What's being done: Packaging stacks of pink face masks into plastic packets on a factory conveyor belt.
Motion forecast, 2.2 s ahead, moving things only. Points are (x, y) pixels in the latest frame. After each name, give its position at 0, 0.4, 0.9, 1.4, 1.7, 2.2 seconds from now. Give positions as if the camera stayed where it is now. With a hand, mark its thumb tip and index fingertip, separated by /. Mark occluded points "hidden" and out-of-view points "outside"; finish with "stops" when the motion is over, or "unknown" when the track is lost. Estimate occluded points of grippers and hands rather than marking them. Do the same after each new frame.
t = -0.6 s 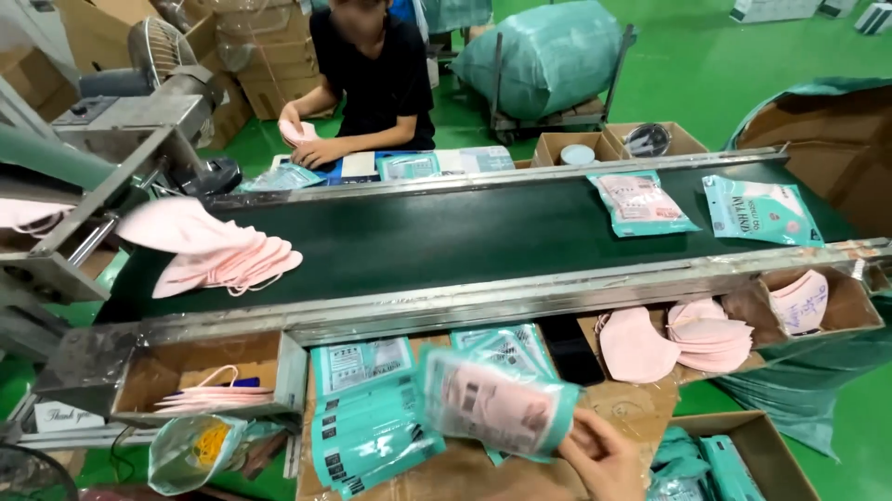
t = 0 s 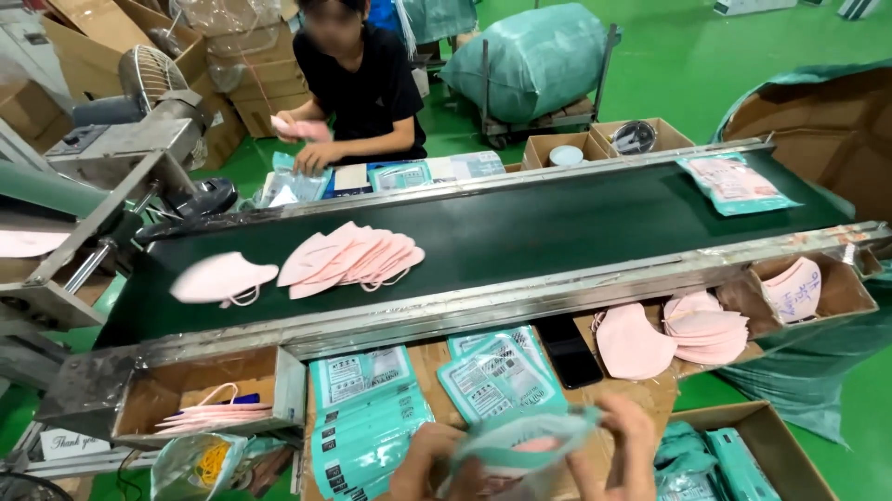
teal plastic packet filled with pink masks: (521, 454) (535, 472) (525, 482) (621, 265) (627, 235) (627, 235)
stack of pink face masks: (351, 259) (351, 259) (351, 259) (351, 259) (370, 253) (552, 442)
left hand: (487, 462)/(478, 453) (470, 455)/(472, 453) (497, 472)/(491, 465) (425, 318)/(393, 261) (404, 268)/(409, 252) (508, 444)/(490, 399)
right hand: (563, 449)/(592, 420) (594, 442)/(593, 438) (561, 454)/(562, 455) (586, 303)/(611, 283) (525, 372)/(529, 343) unknown

